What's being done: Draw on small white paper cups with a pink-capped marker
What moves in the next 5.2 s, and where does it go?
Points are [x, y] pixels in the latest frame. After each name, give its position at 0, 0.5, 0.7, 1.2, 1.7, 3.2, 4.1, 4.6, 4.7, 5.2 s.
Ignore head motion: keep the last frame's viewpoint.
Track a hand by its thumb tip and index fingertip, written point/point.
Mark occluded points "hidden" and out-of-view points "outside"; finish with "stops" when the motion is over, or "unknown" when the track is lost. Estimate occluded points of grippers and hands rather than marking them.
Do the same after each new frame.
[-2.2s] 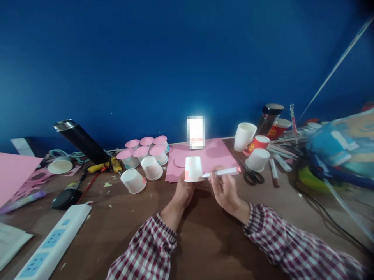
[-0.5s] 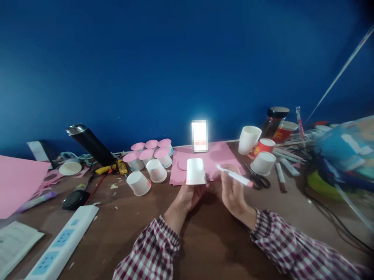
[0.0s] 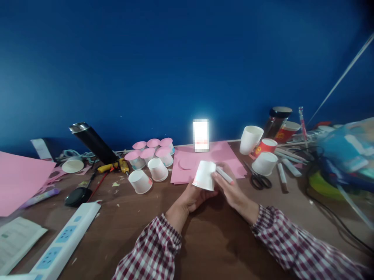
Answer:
white marker with pink cap: [224, 174] [226, 173] [224, 175] [229, 175] [224, 183] [221, 181] [221, 179] stops
left hand: [212, 178]/[215, 174] [206, 181]/[203, 166] [205, 182]/[204, 165] [198, 180]/[199, 169] [199, 180]/[201, 169] [200, 178]/[199, 168] stops
right hand: [213, 173]/[216, 166] [215, 170]/[222, 163] [213, 172]/[220, 165] [219, 170]/[223, 166] [211, 183]/[209, 183] [209, 182]/[207, 184] [209, 181]/[209, 183] stops

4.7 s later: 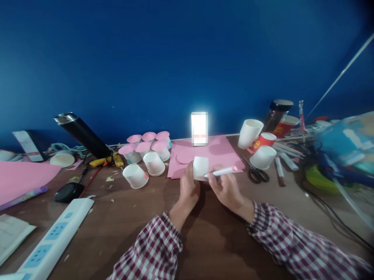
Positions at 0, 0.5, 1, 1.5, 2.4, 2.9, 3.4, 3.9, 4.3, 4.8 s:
white marker with pink cap: [221, 172] [221, 171] [220, 171] [222, 170] [222, 169] [225, 169] [223, 169] [226, 169] [230, 167] [224, 171]
right hand: [209, 173]/[209, 176] [209, 173]/[209, 175] [209, 173]/[210, 176] [210, 172]/[211, 175] [212, 172]/[212, 174] [213, 170]/[212, 174] [213, 171]/[213, 174] [213, 169]/[214, 174] [218, 166]/[216, 171] [214, 165]/[214, 159]

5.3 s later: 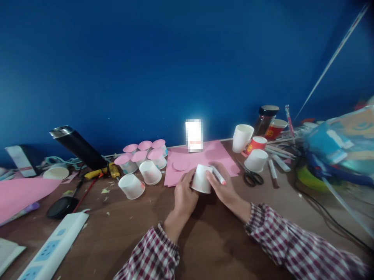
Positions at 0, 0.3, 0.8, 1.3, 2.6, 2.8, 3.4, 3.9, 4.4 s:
small white paper cup: [202, 179] [203, 181] [195, 175] [196, 176] [199, 177] stops
white marker with pink cap: [218, 175] [217, 177] [218, 176] [228, 175] [220, 182] [220, 182] [220, 180] stops
right hand: [207, 172]/[209, 165] [206, 174]/[208, 166] [210, 172]/[211, 164] [215, 174]/[211, 171] [211, 185]/[207, 185] [211, 185]/[207, 186] [210, 184]/[207, 185] [210, 182]/[208, 184] [211, 182]/[209, 183]

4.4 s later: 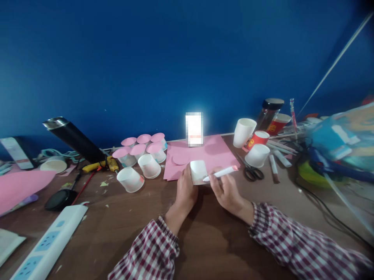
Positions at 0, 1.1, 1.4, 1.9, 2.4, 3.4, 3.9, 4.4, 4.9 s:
small white paper cup: [199, 172] [198, 172] [198, 172] [196, 171] [196, 171] [195, 171] [191, 167] [198, 169] [199, 170]
white marker with pink cap: [221, 173] [220, 171] [223, 170] [221, 170] [222, 170] [222, 169] [220, 177] [219, 179] [216, 182]
left hand: [196, 174]/[196, 166] [194, 177]/[193, 165] [195, 177]/[195, 166] [199, 175]/[194, 165] [201, 175]/[194, 166] [197, 175]/[194, 166] [192, 171]/[193, 168] [200, 175]/[199, 167] [195, 177]/[187, 160]
right hand: [212, 176]/[209, 177] [212, 174]/[211, 177] [213, 172]/[212, 176] [214, 173]/[212, 176] [213, 172]/[213, 177] [215, 170]/[216, 178] [208, 175]/[210, 169] [212, 177]/[211, 172] [212, 178]/[207, 175]

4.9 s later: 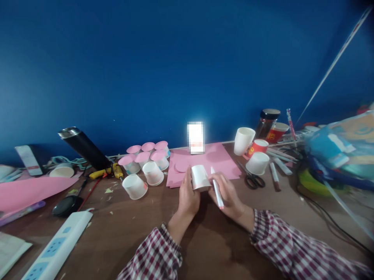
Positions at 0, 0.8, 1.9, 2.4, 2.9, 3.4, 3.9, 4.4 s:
white marker with pink cap: [217, 189] [230, 180] [223, 181] [225, 179] stops

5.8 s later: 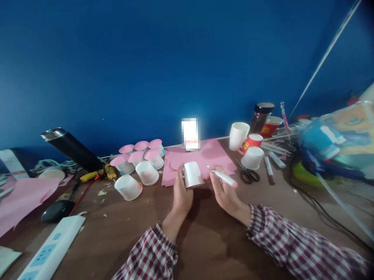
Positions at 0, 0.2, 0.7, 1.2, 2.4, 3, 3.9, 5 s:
small white paper cup: [193, 174] [190, 172] [199, 170] [197, 173] [201, 176] [193, 168] [198, 171] [198, 168]
white marker with pink cap: [224, 177] [214, 182] [218, 179] [220, 178] [221, 176] [221, 177] [222, 175] [222, 180]
left hand: [193, 179]/[185, 164] [189, 178]/[179, 162] [202, 182]/[186, 162] [183, 172]/[185, 165] [196, 184]/[193, 165] [195, 174]/[194, 171] [199, 178]/[191, 169] [198, 177]/[188, 165]
right hand: [213, 172]/[210, 173] [205, 181]/[205, 174] [211, 175]/[212, 169] [211, 172]/[213, 167] [211, 171]/[214, 166] [212, 171]/[213, 165] [214, 169]/[215, 164] [210, 172]/[212, 170]

